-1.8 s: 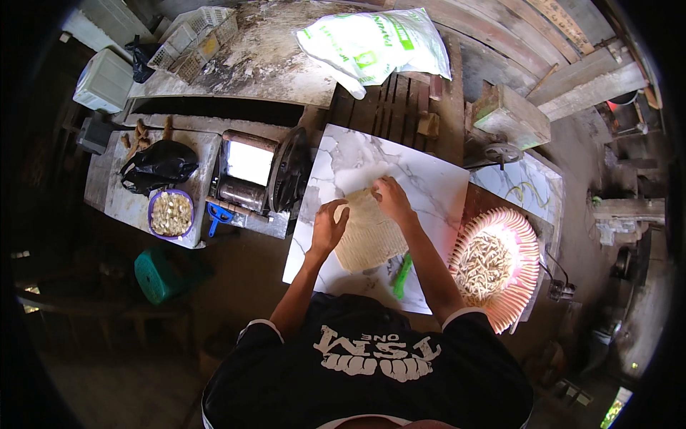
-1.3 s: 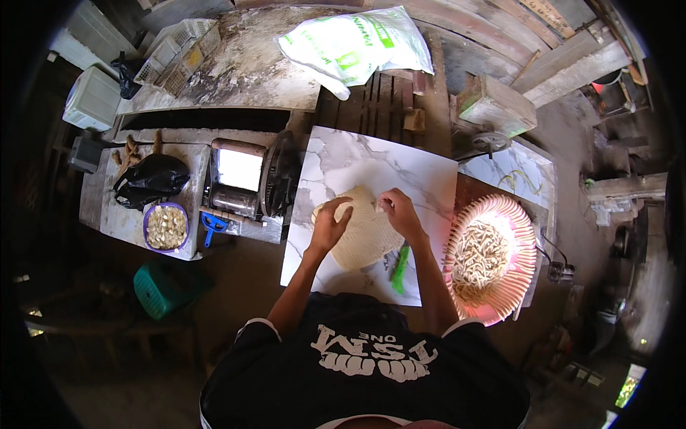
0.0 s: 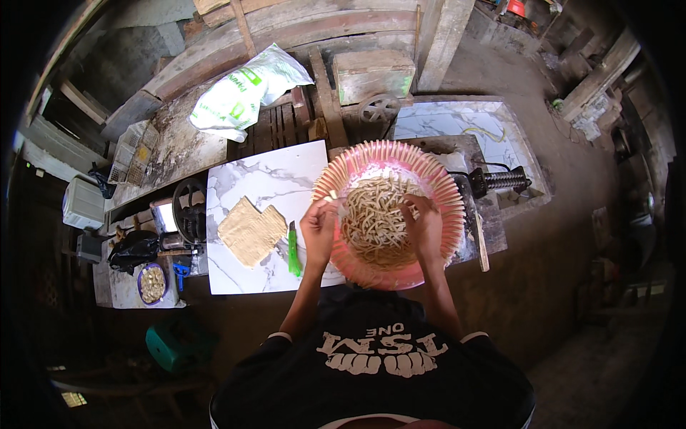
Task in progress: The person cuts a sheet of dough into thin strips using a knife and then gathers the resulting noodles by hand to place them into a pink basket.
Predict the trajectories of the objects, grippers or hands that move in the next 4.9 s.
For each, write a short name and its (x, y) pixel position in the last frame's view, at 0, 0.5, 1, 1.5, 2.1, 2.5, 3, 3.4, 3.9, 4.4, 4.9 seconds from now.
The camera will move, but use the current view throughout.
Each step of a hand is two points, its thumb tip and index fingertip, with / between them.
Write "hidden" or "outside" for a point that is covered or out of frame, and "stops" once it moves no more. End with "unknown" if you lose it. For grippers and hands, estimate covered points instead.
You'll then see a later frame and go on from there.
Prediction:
bunch of pale dough strips: (339, 205) (366, 222) (365, 208) hidden hidden hidden hidden hidden hidden hidden hidden
bunch of pale dough strips: hidden hidden hidden hidden (321, 213) (321, 214) (320, 216) (339, 221) (365, 211) (358, 207) (353, 203)
left hand: (333, 210)/(335, 203) (364, 228)/(365, 222) (362, 214)/(361, 206) (318, 239)/(315, 232) (297, 243)/(292, 236) (298, 241)/(294, 234) (319, 233)/(312, 219) (336, 226)/(339, 218) (366, 224)/(370, 218) (353, 214)/(354, 208) (356, 209)/(356, 202)
right hand: (403, 210)/(407, 202) (380, 219)/(380, 215) (430, 215)/(432, 210) (351, 222)/(349, 212) (327, 218)/(321, 212) (324, 218)/(320, 215) (326, 220)/(324, 216) (351, 219)/(350, 202) (370, 217)/(370, 201) (378, 212)/(381, 199) (381, 220)/(383, 210)

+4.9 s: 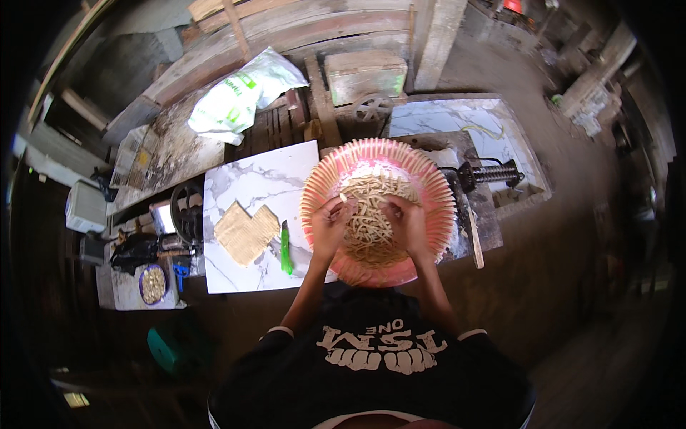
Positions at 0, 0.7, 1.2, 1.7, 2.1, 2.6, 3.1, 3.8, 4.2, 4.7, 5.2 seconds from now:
bunch of pale dough strips: hidden hidden (318, 212) (320, 215) (330, 215) (355, 210) (366, 205) hidden hidden hidden hidden
left hand: (354, 209)/(356, 202) (302, 239)/(296, 233) (305, 243)/(300, 237) (309, 235)/(302, 229) (334, 229)/(333, 216) (353, 221)/(352, 209) (360, 209)/(357, 203) (362, 217)/(357, 207) (335, 227)/(331, 220) (296, 251)/(290, 245) (300, 244)/(295, 238)
right hand: (380, 220)/(382, 210) (318, 226)/(314, 215) (324, 218)/(319, 212) (326, 222)/(323, 217) (335, 225)/(333, 214) (382, 215)/(382, 206) (418, 213)/(423, 204) (417, 209)/(422, 205) (355, 226)/(356, 216) (315, 224)/(310, 213) (321, 220)/(319, 216)

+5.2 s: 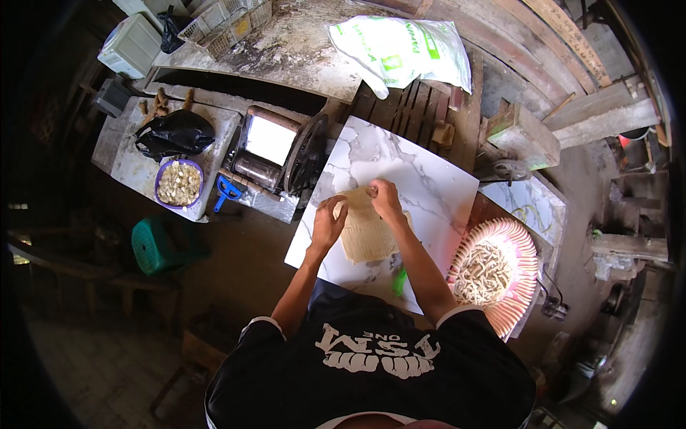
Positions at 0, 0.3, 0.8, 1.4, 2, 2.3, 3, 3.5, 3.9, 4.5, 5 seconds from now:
bunch of pale dough strips: (370, 192) (381, 202) (403, 236) hidden hidden hidden hidden hidden hidden hidden hidden
bunch of pale dough strips: hidden hidden hidden hidden hidden (352, 184) (364, 194) (374, 214) (385, 208) (412, 224) hidden
left hand: (346, 211)/(344, 202) (355, 211)/(352, 199) (395, 232)/(400, 223) (421, 226)/(426, 214) (352, 211)/(352, 201) (332, 208)/(330, 198) (343, 208)/(341, 198) (347, 211)/(345, 200) (357, 211)/(350, 201) (396, 221)/(397, 211) (426, 232)/(429, 229)
right hand: (370, 195)/(371, 190) (382, 206)/(383, 202) (416, 239)/(422, 232) (442, 270)/(447, 269) (372, 216)/(376, 206) (352, 193)/(352, 176) (364, 199)/(366, 192) (382, 219)/(382, 213) (391, 215)/(394, 208) (420, 235)/(424, 228) (456, 274)/(468, 265)

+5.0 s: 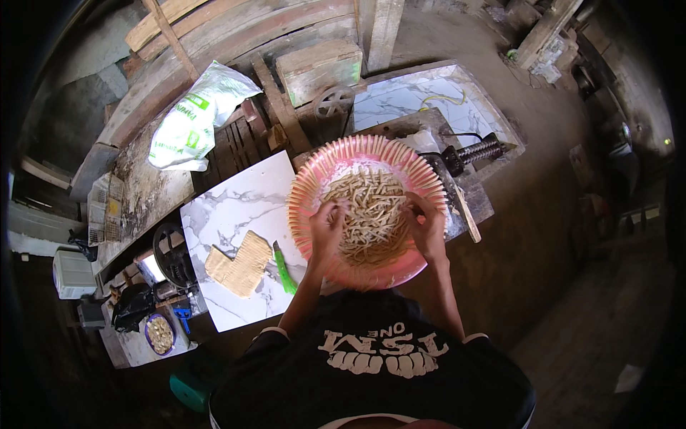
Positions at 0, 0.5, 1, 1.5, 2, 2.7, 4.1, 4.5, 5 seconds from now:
bunch of pale dough strips: hidden hidden (267, 238) (291, 227) (285, 224) (295, 235) (324, 209) hidden hidden
left hand: (348, 212)/(350, 207) (343, 236)/(338, 224) (283, 255)/(276, 249) (287, 253)/(278, 246) (283, 249)/(276, 242) (298, 244)/(288, 231) (331, 219)/(327, 211) (350, 219)/(342, 208) (270, 259)/(266, 255)
right hand: (406, 217)/(407, 199) (385, 229)/(383, 220) (285, 238)/(279, 229) (298, 228)/(293, 220) (291, 222)/(289, 218) (307, 227)/(304, 223) (389, 195)/(387, 190) (375, 207)/(376, 196) (279, 232)/(272, 223)

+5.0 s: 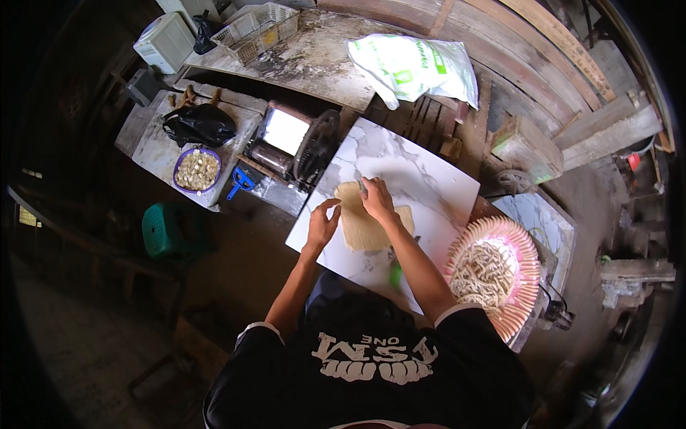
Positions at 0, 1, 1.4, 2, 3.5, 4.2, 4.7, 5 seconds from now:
bunch of pale dough strips: (355, 190) (362, 191) (387, 206) (514, 281) (533, 314) hidden hidden hidden
bunch of pale dough strips: hidden hidden hidden hidden (336, 186) (336, 186) (353, 202) (356, 206)
left hand: (339, 210)/(338, 204) (356, 211)/(354, 202) (380, 217)/(382, 211) (400, 198)/(403, 203) (427, 232)/(430, 224) (365, 216)/(364, 208) (345, 219)/(343, 212) (343, 222)/(342, 215)
right hand: (363, 198)/(364, 186) (382, 213)/(381, 207) (385, 210)/(387, 200) (461, 240)/(467, 233) (450, 255)/(454, 249) (403, 227)/(407, 220) (359, 210)/(360, 198) (366, 217)/(365, 212)

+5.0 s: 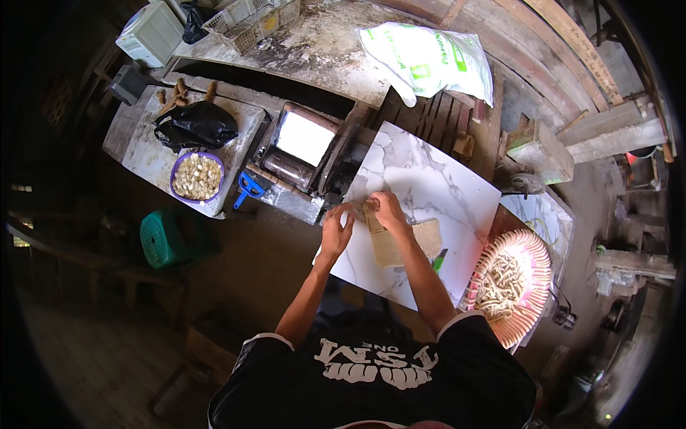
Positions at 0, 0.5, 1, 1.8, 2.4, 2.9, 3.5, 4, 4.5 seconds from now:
bunch of pale dough strips: (370, 205) (389, 211) (450, 251) (489, 279) hidden hidden hidden hidden hidden
bunch of pale dough strips: (367, 210) (367, 210) (367, 210) (367, 210) (367, 210) (367, 210) (365, 206) (361, 214) (441, 247)
left hand: (351, 216)/(350, 209) (381, 218)/(379, 199) (412, 215)/(413, 213) (438, 240)/(439, 237) (430, 230)/(429, 215) (340, 211)/(338, 204) (355, 210)/(354, 203) (350, 211)/(349, 203) (396, 215)/(400, 208)
right hand: (372, 209)/(371, 203) (388, 211)/(388, 202) (440, 227)/(452, 220) (449, 255)/(453, 252) (448, 254)/(455, 249) (357, 202)/(361, 190) (367, 210)/(370, 200) (365, 211)/(369, 207) (401, 210)/(405, 197)

